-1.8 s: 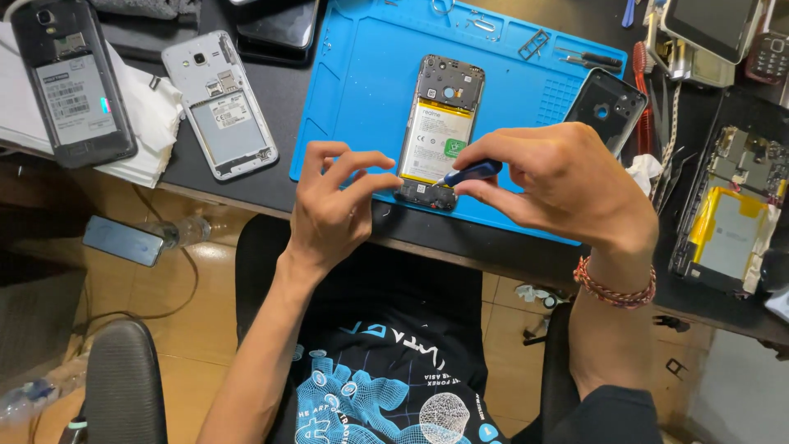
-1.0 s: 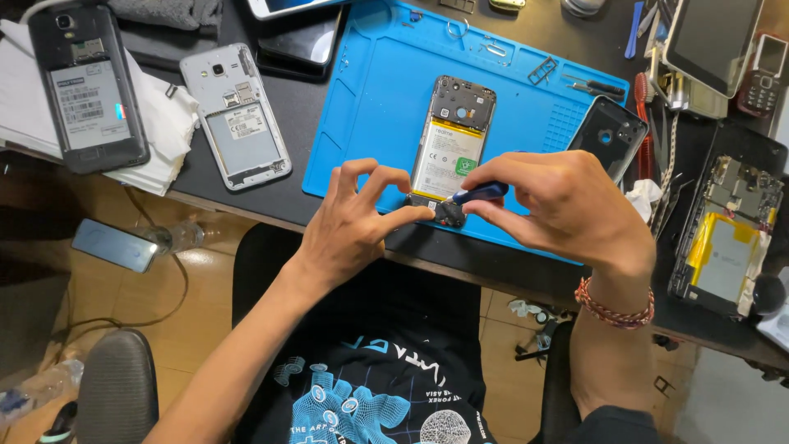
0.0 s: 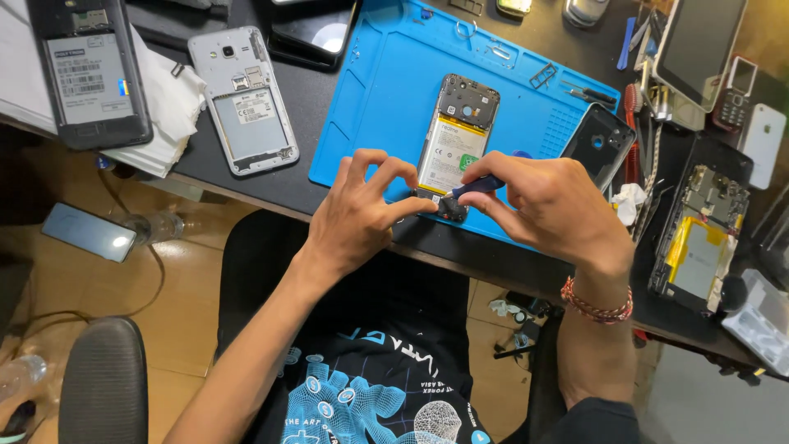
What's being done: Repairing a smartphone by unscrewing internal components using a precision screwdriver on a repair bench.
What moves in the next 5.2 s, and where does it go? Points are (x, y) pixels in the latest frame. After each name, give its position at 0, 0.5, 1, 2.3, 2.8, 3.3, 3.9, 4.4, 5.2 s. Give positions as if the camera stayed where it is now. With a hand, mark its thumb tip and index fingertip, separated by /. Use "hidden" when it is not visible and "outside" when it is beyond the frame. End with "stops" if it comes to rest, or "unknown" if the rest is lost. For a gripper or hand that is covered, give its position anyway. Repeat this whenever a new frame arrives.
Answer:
blue-handled precision screwdriver: (475, 187) (469, 189) (463, 189) (455, 199) (446, 196) (449, 196) (446, 194) (455, 196) (454, 194)
right hand: (464, 201)/(469, 180) (462, 199)/(464, 186) (452, 196)/(455, 185) (454, 197)/(462, 186) (448, 201)/(432, 191) (452, 199)/(441, 185) (450, 196)/(438, 188) (466, 196)/(472, 189) (458, 203)/(459, 180)

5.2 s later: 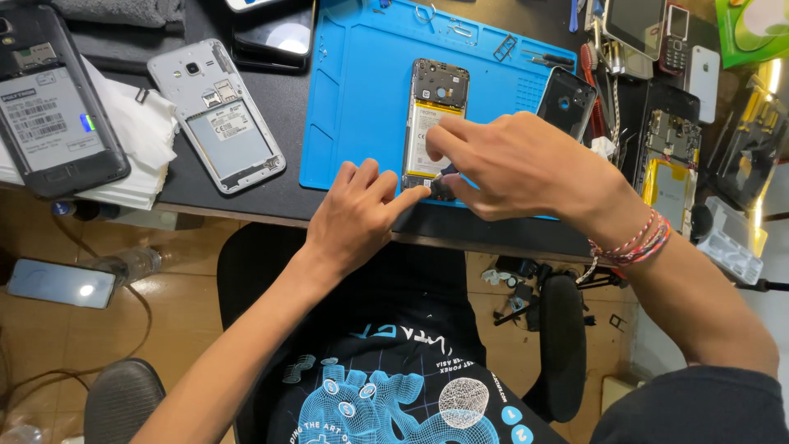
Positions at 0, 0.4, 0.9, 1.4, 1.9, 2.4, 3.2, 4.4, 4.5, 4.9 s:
blue-handled precision screwdriver: (448, 170) (441, 169) (437, 170) (451, 161) (464, 159) (459, 161) (473, 162) (452, 165) (457, 157) (450, 164)
left hand: (374, 191)/(427, 185) (377, 190)/(422, 188) (369, 192)/(423, 175) (437, 179)/(439, 168) (454, 177)/(456, 156) (460, 179)/(468, 143) (456, 179)/(482, 124) (452, 181)/(467, 103) (447, 174)/(468, 105) (437, 159)/(473, 121)
right hand: (452, 178)/(450, 156) (424, 176)/(438, 149) (430, 157)/(466, 150) (466, 157)/(457, 148) (455, 172)/(467, 156) (452, 165)/(476, 157) (452, 188)/(468, 157) (443, 180)/(457, 160) (443, 172)/(468, 148) (451, 184)/(466, 182)

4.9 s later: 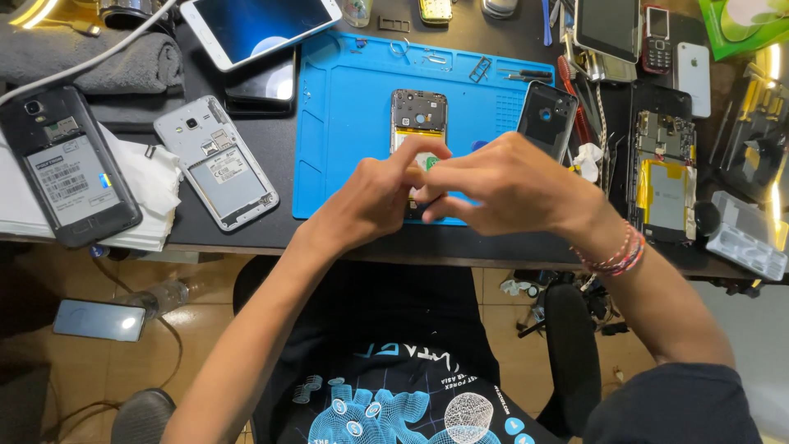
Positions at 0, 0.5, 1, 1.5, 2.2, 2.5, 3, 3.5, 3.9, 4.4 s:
blue-handled precision screwdriver: (420, 191) (427, 184) (428, 189) (435, 187) (435, 188) (437, 187) (450, 187) (450, 124) (363, 98) (327, 63)
left hand: (416, 185)/(442, 149) (422, 196)/(437, 135) (423, 196)/(459, 130) (439, 199)/(448, 124) (438, 202)/(446, 136) (429, 199)/(450, 142) (428, 199)/(460, 144) (288, 121)/(287, 92) (257, 148)/(287, 136) (268, 142)/(287, 123)
right hand: (423, 209)/(437, 206) (412, 186)/(442, 183) (429, 190)/(443, 190) (431, 194)/(445, 182) (424, 200)/(450, 186) (433, 198)/(440, 188) (427, 203)/(470, 186) (443, 131)/(459, 113) (362, 100)/(365, 88) (332, 66)/(329, 51)

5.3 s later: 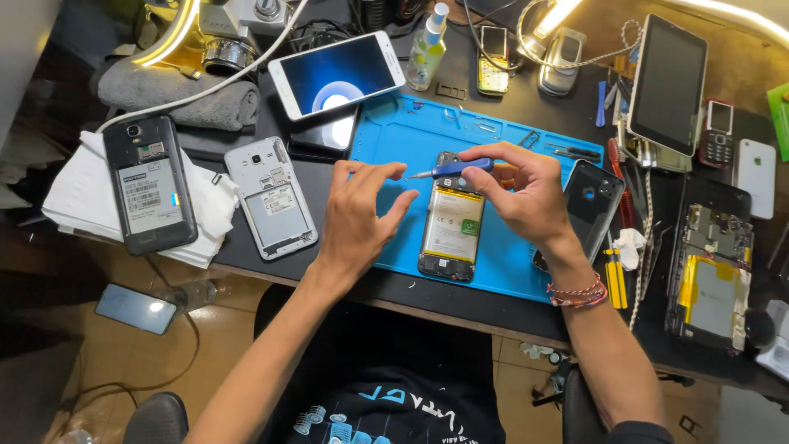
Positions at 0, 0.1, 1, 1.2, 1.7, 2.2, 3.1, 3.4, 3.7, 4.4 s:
blue-handled precision screwdriver: (454, 169) (465, 179) (523, 235) (535, 235) (552, 233) (559, 234) (564, 245) stops
left hand: (410, 191)/(403, 172) (420, 191)/(418, 187) (466, 240)/(470, 238) (468, 233)/(471, 228) (485, 236)/(488, 228) (487, 228)/(480, 223) (484, 238)/(469, 225) (486, 239)/(470, 223) (485, 238)/(470, 221) (490, 238)/(480, 220)
right hand: (465, 169)/(459, 153) (478, 179)/(471, 163) (537, 234)/(531, 222) (543, 239)/(535, 225) (563, 233)/(556, 217) (575, 234)/(569, 220) (581, 248)/(570, 230) stops

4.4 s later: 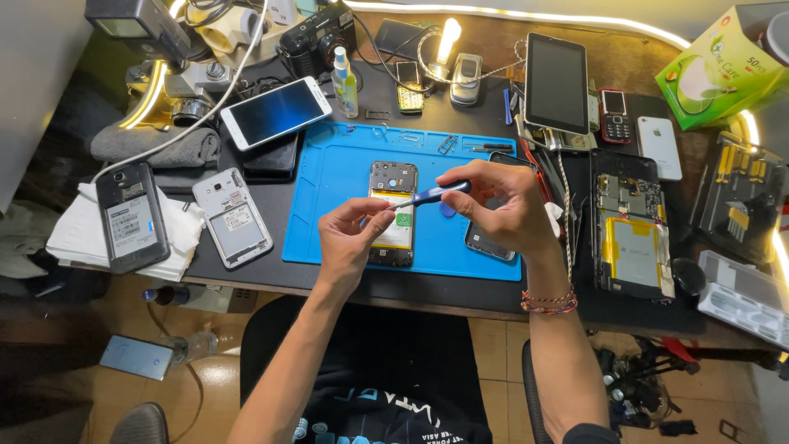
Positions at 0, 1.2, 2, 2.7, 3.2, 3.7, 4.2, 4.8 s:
blue-handled precision screwdriver: (434, 194) (433, 196) (435, 201) (380, 245) (357, 253) (352, 256) (356, 249) (365, 242)
left hand: (397, 212)/(388, 199) (390, 209)/(389, 204) (360, 220)/(365, 212) (330, 271)/(335, 272) (305, 262)/(317, 263) (307, 259)/(315, 256) (326, 268)/(332, 260) (351, 263)/(349, 263)
right hand: (443, 193)/(436, 180) (442, 196)/(436, 181) (445, 203)/(444, 189) (374, 249)/(377, 239) (353, 261)/(351, 247) (352, 256)/(347, 250) (356, 249)/(351, 242) (366, 237)/(363, 229)

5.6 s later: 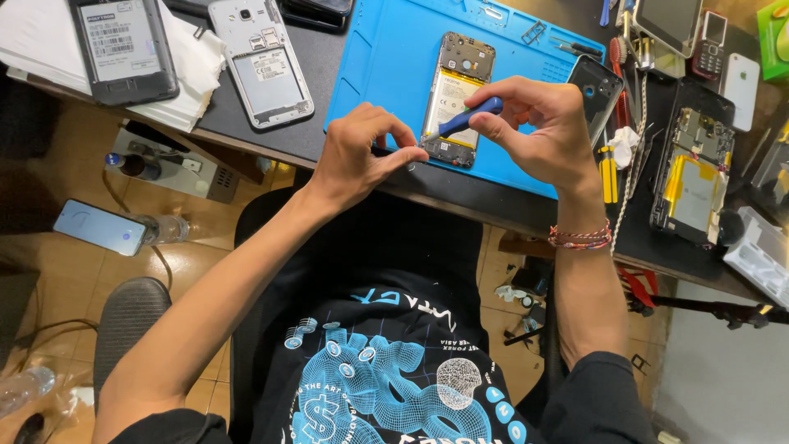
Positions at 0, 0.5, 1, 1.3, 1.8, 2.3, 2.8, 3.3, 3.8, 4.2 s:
blue-handled precision screwdriver: (465, 120) (462, 122) (457, 125) (455, 125) (459, 125) (456, 128) (467, 125) (457, 130) stops
left hand: (429, 156)/(405, 150) (427, 159)/(404, 152) (425, 160)/(403, 152) (422, 159)/(401, 152) (420, 160)/(401, 152) (422, 160)/(402, 152) (424, 170)/(406, 144) (412, 157)/(407, 145) (411, 158)/(409, 146) (409, 151)/(415, 140)
right hand: (469, 118)/(471, 105) (464, 123)/(466, 110) (459, 126)/(461, 112) (455, 127)/(460, 112) (461, 128)/(464, 113) (459, 133)/(462, 115) (466, 126)/(473, 115) (453, 136)/(461, 121) (450, 137)/(457, 122) (455, 131)/(453, 122)

